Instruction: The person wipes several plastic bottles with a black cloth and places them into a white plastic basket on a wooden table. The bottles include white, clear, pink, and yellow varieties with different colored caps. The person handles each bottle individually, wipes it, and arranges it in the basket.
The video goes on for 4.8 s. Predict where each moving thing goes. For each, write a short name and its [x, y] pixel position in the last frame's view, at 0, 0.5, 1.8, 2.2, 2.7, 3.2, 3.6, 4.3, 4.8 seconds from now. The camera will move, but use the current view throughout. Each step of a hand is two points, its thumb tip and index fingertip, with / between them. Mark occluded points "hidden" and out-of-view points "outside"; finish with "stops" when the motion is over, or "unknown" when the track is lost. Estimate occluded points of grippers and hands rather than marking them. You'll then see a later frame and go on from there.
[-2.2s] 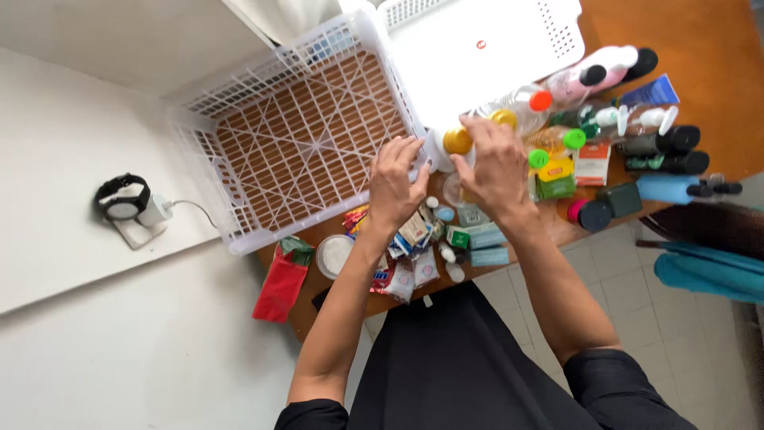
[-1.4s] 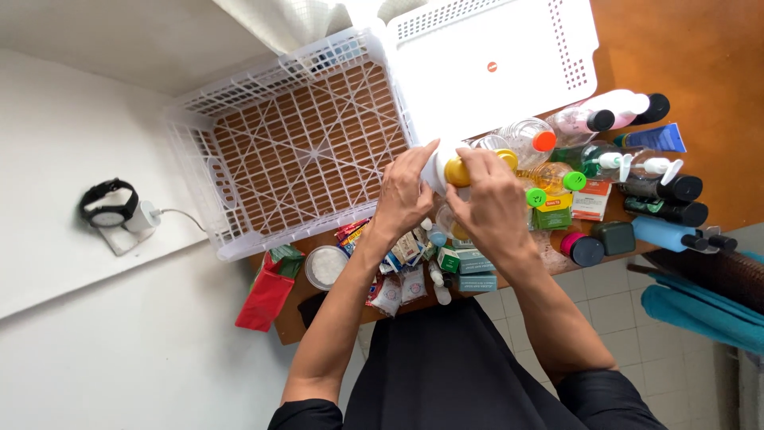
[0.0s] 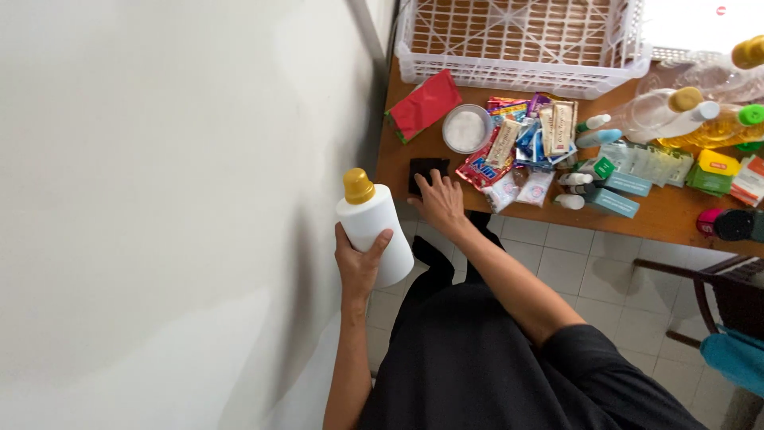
white bottle with gold cap: [374, 229] [390, 210] [531, 216] [479, 196] [433, 143] [430, 133] [439, 124] [503, 183] [500, 208]
black cloth: [426, 174] [421, 196] [543, 133] [486, 147] [479, 159] [499, 163] [509, 173] [531, 91] [519, 86]
left hand: [388, 233]/[360, 216] [398, 206]/[374, 190] [555, 222]/[514, 175] [487, 189]/[472, 148] [453, 145]/[417, 115] [432, 134]/[392, 110] [463, 139]/[393, 114] [514, 175]/[495, 127] [497, 157]/[506, 133]
right hand: [412, 201]/[417, 173] [434, 214]/[437, 195] [540, 131]/[538, 112] [489, 193]/[485, 187] [470, 174]/[475, 141] [481, 180]/[490, 148] [514, 179]/[508, 161] [514, 102]/[525, 75] [509, 132]/[505, 98]

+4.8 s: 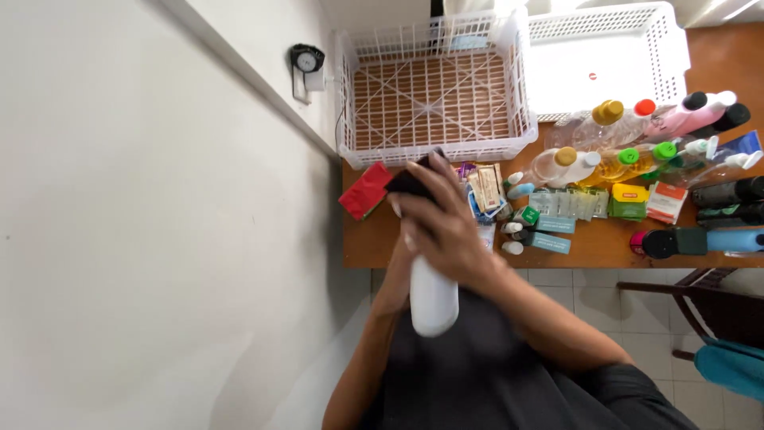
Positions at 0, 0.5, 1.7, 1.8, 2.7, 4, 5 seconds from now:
white bottle with gold cap: [432, 275] [405, 227] [432, 246] [426, 237] [392, 204] [424, 256] [324, 242]
black cloth: [414, 179] [429, 176] [436, 163] [436, 158] [423, 206] [412, 195] [413, 182]
left hand: [414, 235]/[425, 209] [417, 226]/[377, 188] [440, 252]/[437, 228] [436, 239]/[427, 216] [398, 202]/[393, 188] [406, 252]/[417, 232] [339, 248]/[295, 239]
right hand: [408, 219]/[397, 196] [419, 204]/[434, 175] [418, 170]/[416, 166] [422, 164]/[413, 155] [437, 214]/[442, 215] [420, 188]/[421, 144] [398, 209]/[401, 189]

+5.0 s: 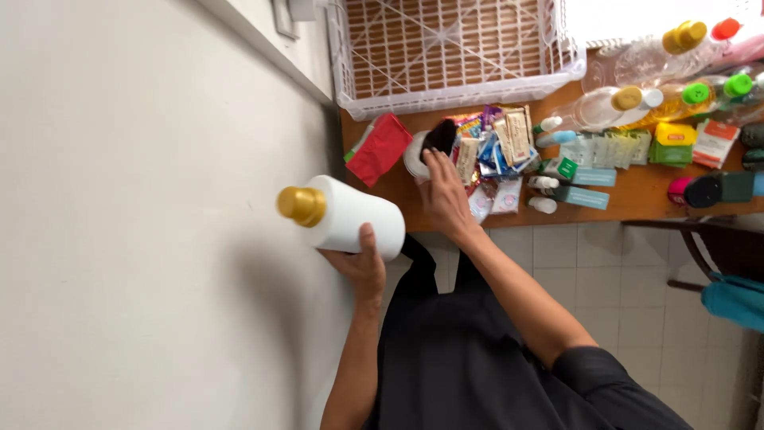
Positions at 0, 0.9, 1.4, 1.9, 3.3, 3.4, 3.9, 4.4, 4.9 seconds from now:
white bottle with gold cap: [349, 219] outside outside outside stops
clear bottle with gold cap: [639, 62] [639, 62] [639, 62] [639, 62] [639, 62] [639, 62] [639, 62] [641, 47] outside
left hand: [367, 226]/[314, 215] [400, 31]/outside outside outside [445, 21]/outside [461, 42]/[451, 8] [629, 56]/[631, 33] [652, 30]/[650, 6] [657, 7]/outside
right hand: [426, 174]/[430, 150] [402, 18]/outside [366, 13]/outside [362, 10]/outside [423, 30]/outside [462, 48]/[469, 16] [724, 26]/outside [690, 15]/outside outside

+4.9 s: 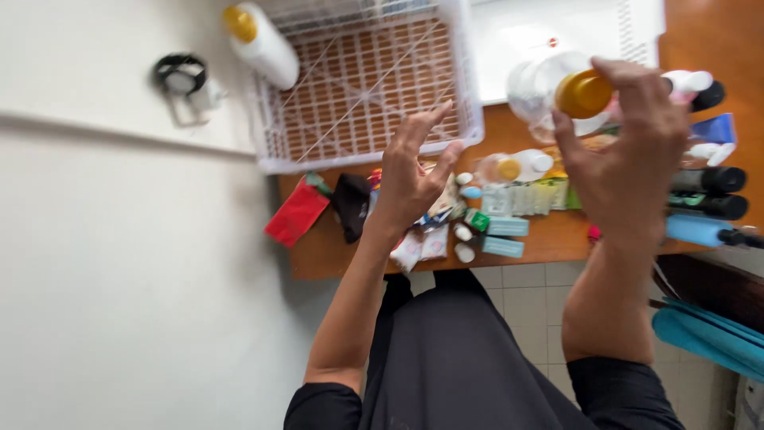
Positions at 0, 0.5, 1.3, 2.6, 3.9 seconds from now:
clear bottle with gold cap: [555, 93] [293, 268] [295, 287] [266, 282] [331, 323]
black cloth: [351, 204] [332, 233] [288, 297] [281, 288] [265, 277]
left hand: [459, 145]/[449, 104] [303, 305]/[275, 255] [262, 305]/[254, 274] [227, 317]/[230, 280] [258, 325]/[318, 299]
right hand: [559, 107]/[594, 73] [289, 296]/[260, 241] [286, 315]/[286, 307] [266, 340]/[257, 300] [230, 296]/[242, 287]

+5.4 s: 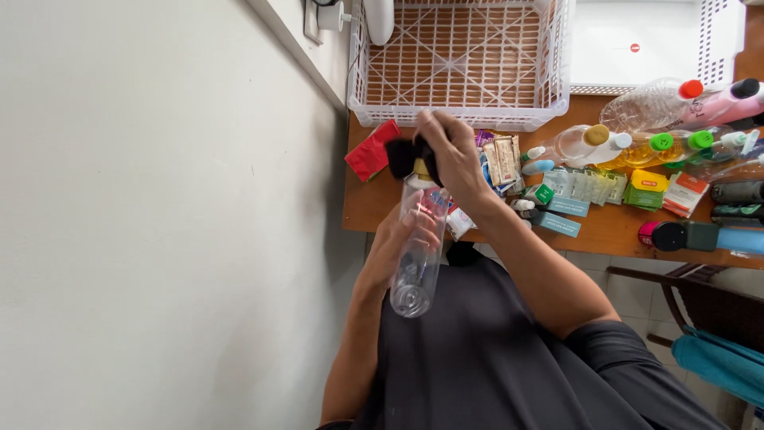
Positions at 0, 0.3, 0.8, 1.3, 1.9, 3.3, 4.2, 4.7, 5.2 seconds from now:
clear bottle with gold cap: [419, 239] [348, 196] [345, 195] [411, 206] [339, 194] [362, 209] [401, 123] outside outside
black cloth: [412, 158] [389, 204] [420, 202] [417, 161] [409, 230] [416, 244] [423, 197] [427, 173] [427, 173]
left hand: [409, 212]/[421, 191] [339, 200]/[334, 175] [359, 212]/[300, 186] [374, 196]/[393, 172] [335, 216]/[298, 190] [392, 220]/[311, 197] [402, 150]/[390, 97] [442, 5]/outside outside
right hand: [415, 127]/[413, 148] [388, 226]/[389, 186] [432, 221]/[424, 200] [418, 134]/[409, 125] [432, 244]/[426, 211] [432, 218]/[416, 223] [415, 183]/[452, 117] [429, 66]/outside [432, 35]/outside

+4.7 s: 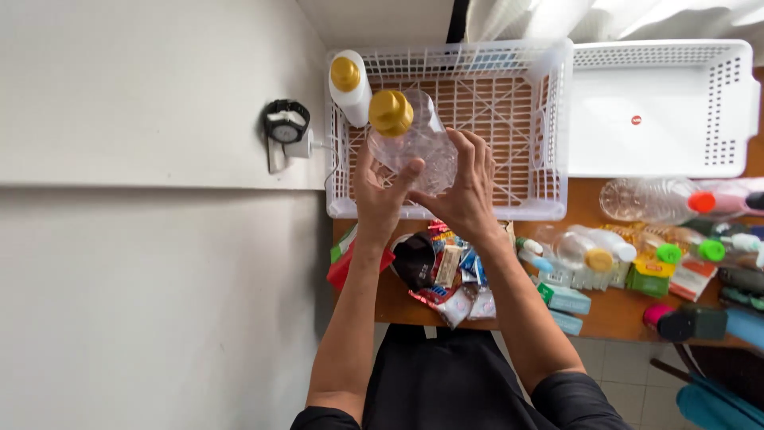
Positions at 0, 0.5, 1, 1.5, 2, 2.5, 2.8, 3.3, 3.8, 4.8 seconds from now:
clear bottle with gold cap: [414, 143] [418, 81] [396, 83] [385, 85] stops
clear bottle with red cap: [651, 199] [651, 199] [651, 199] [651, 199] [651, 199] [651, 199] [651, 199] [651, 199] [645, 194] [355, 315]
left hand: [421, 163]/[394, 124] [421, 99]/[391, 67] [406, 101]/[370, 85] [388, 115]/[362, 92] [398, 113]/[369, 87] [415, 166]/[387, 124] [468, 238]/[461, 201] [621, 228]/[624, 194] [659, 204]/[655, 176] [389, 362]/[314, 317]
right hand: [411, 194]/[451, 128] [414, 144]/[451, 72] [391, 120]/[417, 75] [382, 117]/[403, 66] [371, 114]/[406, 61] [416, 155]/[440, 114] [497, 272]/[507, 254] [721, 221]/[747, 204] [682, 199]/[698, 179] [415, 284]/[420, 270]

